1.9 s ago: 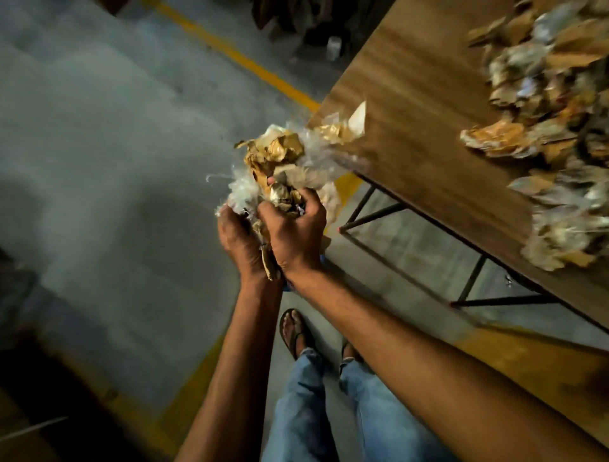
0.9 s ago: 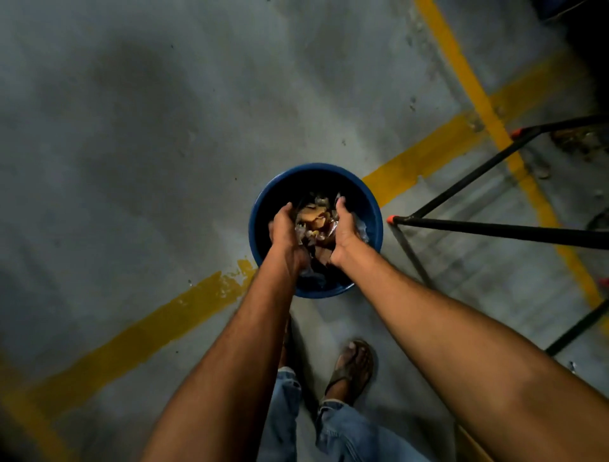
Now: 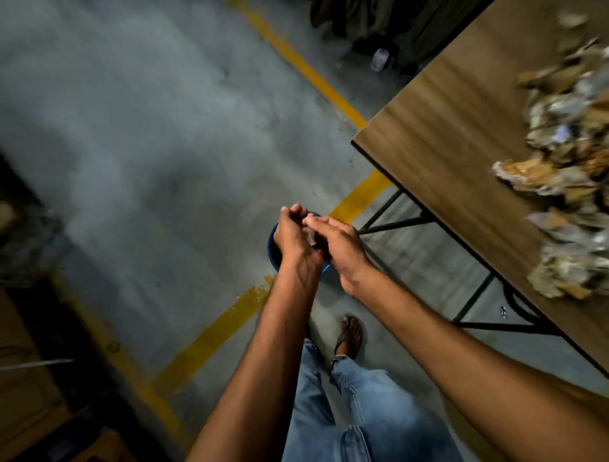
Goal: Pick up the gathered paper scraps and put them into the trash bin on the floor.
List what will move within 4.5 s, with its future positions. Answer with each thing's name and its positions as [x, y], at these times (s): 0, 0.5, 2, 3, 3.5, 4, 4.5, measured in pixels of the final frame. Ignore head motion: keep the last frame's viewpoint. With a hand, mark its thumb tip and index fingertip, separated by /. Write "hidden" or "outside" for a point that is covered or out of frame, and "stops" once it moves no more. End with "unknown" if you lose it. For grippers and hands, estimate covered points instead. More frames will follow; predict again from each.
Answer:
bunch of cardboard and paper scraps: [566, 238] [566, 238] [566, 238] [566, 238] [574, 221] [585, 207] [581, 205]
bunch of cardboard and paper scraps: [566, 119] [566, 119] [559, 115] [581, 151] outside stops
left hand: [290, 209]/[303, 210] [499, 154]/[525, 167] outside/[597, 40] outside outside outside outside/[594, 159]
right hand: [310, 223]/[307, 225] [549, 201]/[551, 204] outside outside outside outside outside

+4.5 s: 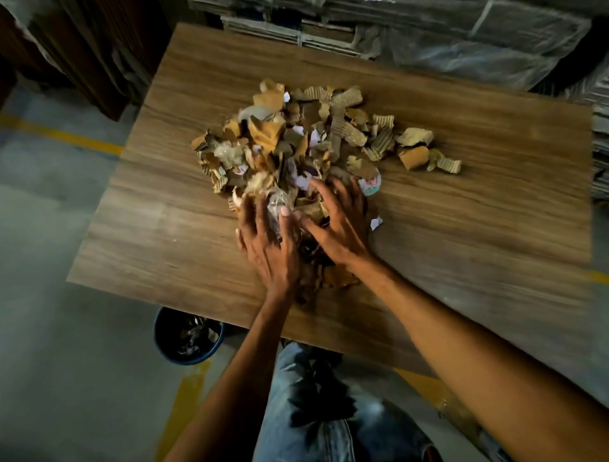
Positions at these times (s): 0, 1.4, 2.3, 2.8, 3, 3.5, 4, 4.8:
bunch of cardboard and paper scraps: [300, 221] [237, 220] [108, 352] [196, 320] [190, 327] [191, 333] stops
left hand: [283, 212]/[262, 195] [202, 195]/[212, 180] unknown
right hand: [299, 214]/[313, 179] [219, 182]/[217, 172] [97, 343]/[94, 340] [185, 305]/[187, 312] [186, 308]/[182, 308] [135, 332]/[130, 329] [114, 353]/[101, 354] [335, 225]/[349, 196]

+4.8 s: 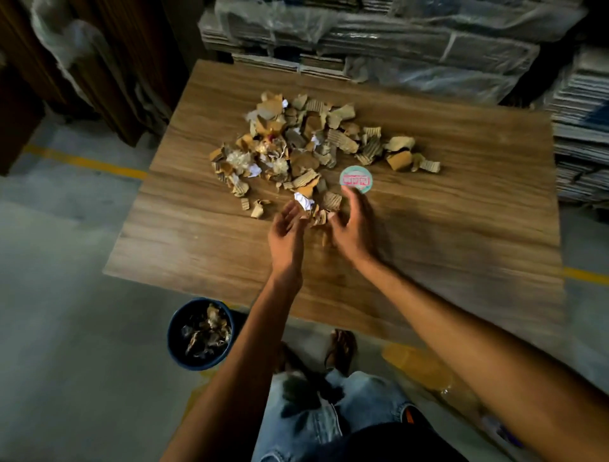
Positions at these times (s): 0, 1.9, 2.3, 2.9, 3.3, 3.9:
bunch of cardboard and paper scraps: [271, 152] hidden [280, 175] [384, 142] [337, 184] [313, 187]

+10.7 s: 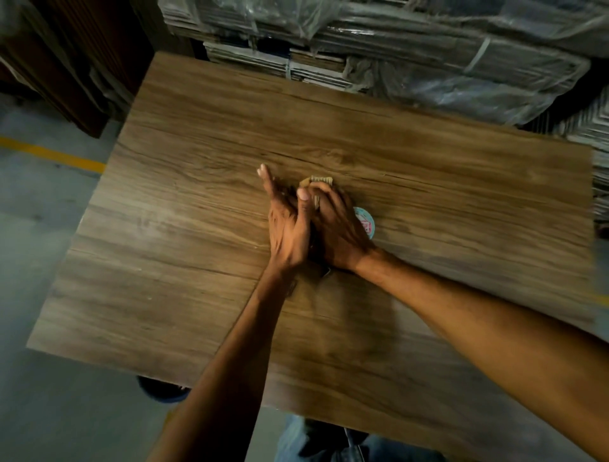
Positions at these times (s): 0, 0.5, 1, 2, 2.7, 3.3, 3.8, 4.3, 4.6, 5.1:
bunch of cardboard scraps: hidden [310, 189] [372, 196] [403, 237] [389, 274] [251, 382] outside [159, 366] [185, 349] [181, 357]

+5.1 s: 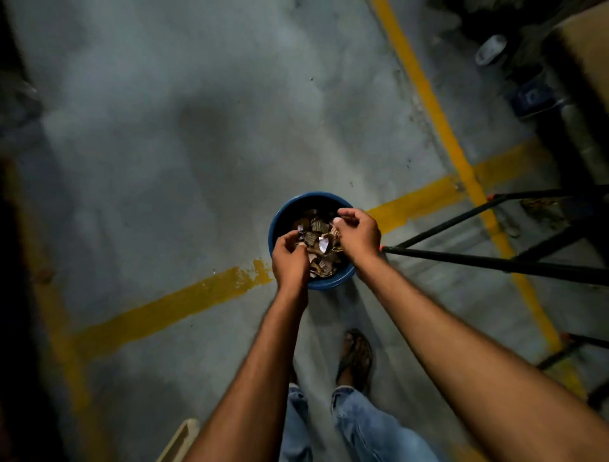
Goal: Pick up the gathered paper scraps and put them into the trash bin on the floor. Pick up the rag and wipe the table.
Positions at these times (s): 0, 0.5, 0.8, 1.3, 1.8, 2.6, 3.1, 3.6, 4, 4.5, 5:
left hand: [302, 250]/[299, 232] [607, 413]/[589, 245] unknown
right hand: [333, 223]/[336, 213] outside unknown

